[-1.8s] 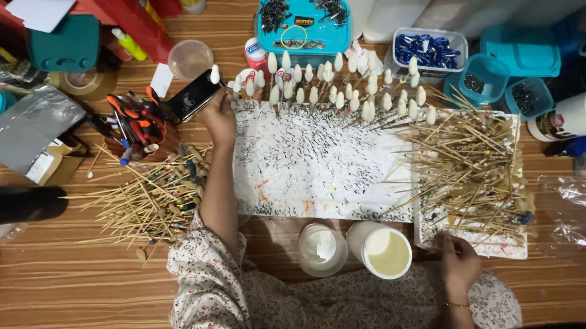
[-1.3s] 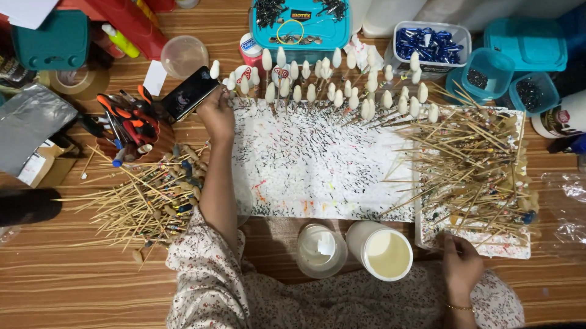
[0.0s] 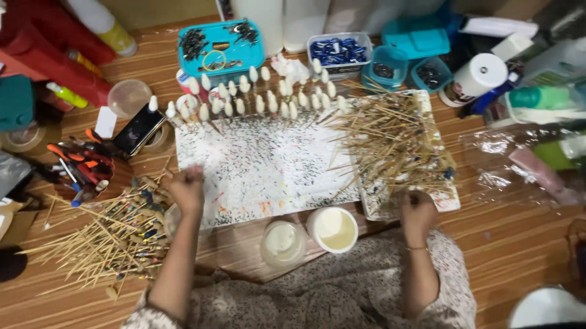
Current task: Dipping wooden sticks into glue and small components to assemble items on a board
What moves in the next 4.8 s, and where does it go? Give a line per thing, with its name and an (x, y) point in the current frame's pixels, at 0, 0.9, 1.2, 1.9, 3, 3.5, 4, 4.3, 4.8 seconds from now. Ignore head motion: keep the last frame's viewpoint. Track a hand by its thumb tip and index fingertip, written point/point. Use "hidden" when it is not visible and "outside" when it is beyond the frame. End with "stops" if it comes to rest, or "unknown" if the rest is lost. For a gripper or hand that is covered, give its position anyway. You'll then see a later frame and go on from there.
wooden stick with oval tip and blue band: hidden (368, 199) (401, 226) (383, 266) (339, 235) hidden hidden hidden (326, 228)
left hand: (201, 173)/(198, 172) (375, 194)/(377, 191) (430, 249)/(439, 236) (380, 296)/(366, 268) (316, 250)/(318, 241) (324, 217)/(328, 219) (327, 214)/(329, 218) (324, 217)/(327, 218) (306, 244)/(304, 237)
right hand: (407, 196)/(410, 197) (408, 203)/(405, 205) (382, 227)/(382, 231) (408, 255)/(403, 238) (372, 227)/(371, 211) (381, 209)/(380, 204) stops

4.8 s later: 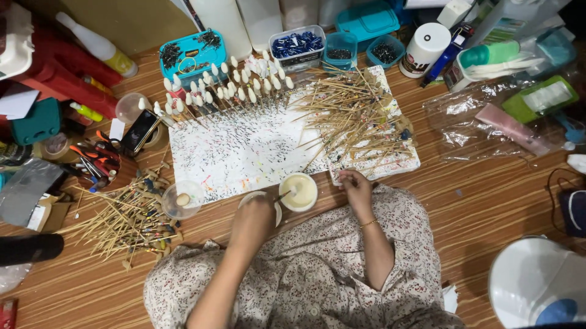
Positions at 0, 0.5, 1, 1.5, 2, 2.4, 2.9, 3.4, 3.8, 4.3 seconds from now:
left hand: (268, 207)/(267, 203) (268, 211)/(267, 204) (295, 186)/(298, 190) (294, 186)/(298, 189) (288, 192)/(291, 193) (268, 210)/(266, 207) (259, 213)/(261, 206) (260, 208)/(263, 204) (282, 206)/(280, 199) (296, 189)/(300, 194)

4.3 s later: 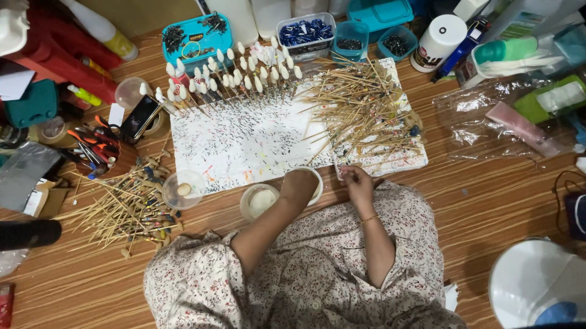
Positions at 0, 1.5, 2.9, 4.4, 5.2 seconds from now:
left hand: (299, 183)/(303, 187) (276, 200)/(272, 195) (294, 182)/(298, 186) (273, 207)/(275, 198) (271, 209)/(273, 201)

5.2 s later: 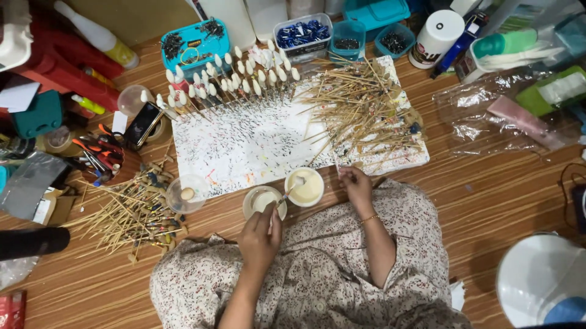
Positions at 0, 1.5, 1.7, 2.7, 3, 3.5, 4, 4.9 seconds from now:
wooden stick with oval tip and blue band: (286, 195) (286, 197) (287, 196) (287, 205) (284, 224) (258, 210) stops
left hand: (272, 211)/(274, 203) (273, 216)/(270, 207) (276, 214)/(274, 206) (267, 221)/(265, 211) (261, 238)/(260, 249) (242, 214)/(240, 216) (261, 218)/(261, 221) (248, 228)/(245, 229)

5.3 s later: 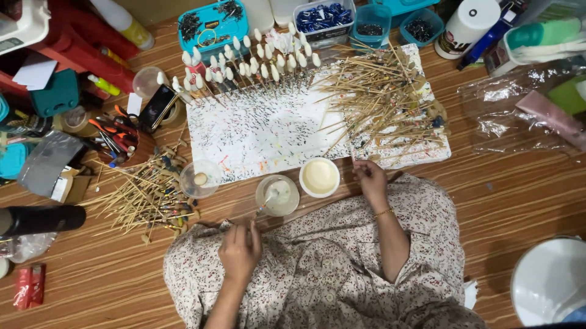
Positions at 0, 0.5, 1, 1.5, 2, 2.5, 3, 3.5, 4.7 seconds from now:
wooden stick with oval tip and blue band: (264, 206) (262, 211) (264, 205) (264, 202) (197, 156) (158, 94) (180, 92) (184, 91) (235, 91)
left hand: (249, 224)/(248, 224) (247, 226)/(244, 223) (253, 218)/(252, 217) (252, 216)/(247, 209) (209, 179)/(211, 180) (184, 108)/(182, 102) (201, 105)/(200, 101) (203, 105)/(203, 102) (248, 103)/(248, 97)

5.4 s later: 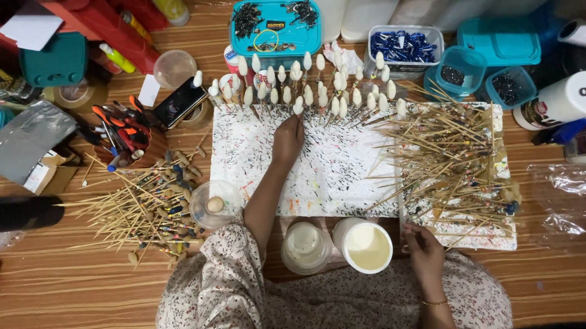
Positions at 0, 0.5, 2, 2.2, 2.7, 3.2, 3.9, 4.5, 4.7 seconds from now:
wooden stick with tan tip and yellow band: hidden hidden hidden hidden (440, 161) (439, 225) (406, 247) (401, 250) (399, 256)
left hand: (301, 122)/(300, 123) (302, 124)/(302, 118) (436, 149)/(436, 146) (427, 157)/(427, 154) (424, 171)/(422, 168) (407, 238)/(403, 232) (377, 256)/(375, 252) (378, 265)/(378, 259) (378, 268)/(382, 271)
right hand: (408, 233)/(406, 224) (408, 235)/(406, 225) (488, 234)/(489, 227) (488, 232)/(489, 225) (481, 231)/(481, 224) (484, 242)/(482, 223) (432, 243)/(426, 233) (421, 250)/(417, 241) (416, 250)/(414, 244)

